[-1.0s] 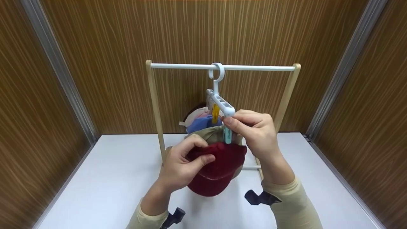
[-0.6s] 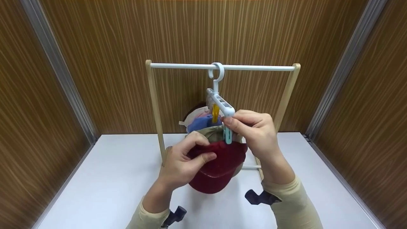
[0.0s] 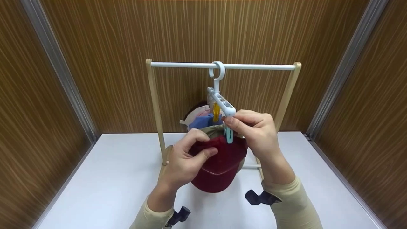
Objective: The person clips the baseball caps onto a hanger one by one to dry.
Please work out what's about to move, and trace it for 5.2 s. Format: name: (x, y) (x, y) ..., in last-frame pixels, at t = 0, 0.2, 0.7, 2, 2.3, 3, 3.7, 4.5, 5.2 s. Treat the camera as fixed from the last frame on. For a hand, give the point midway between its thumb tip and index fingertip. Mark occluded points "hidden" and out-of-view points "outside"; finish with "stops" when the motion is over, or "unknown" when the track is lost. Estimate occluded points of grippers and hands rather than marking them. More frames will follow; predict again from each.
left hand: (219, 146) (218, 145) (219, 143) (220, 143) (220, 143) (218, 145) (214, 147) (208, 150) (205, 149)
right hand: (230, 120) (230, 119) (229, 119) (232, 123) (232, 123) (230, 130) (230, 139) (235, 146) (239, 145)

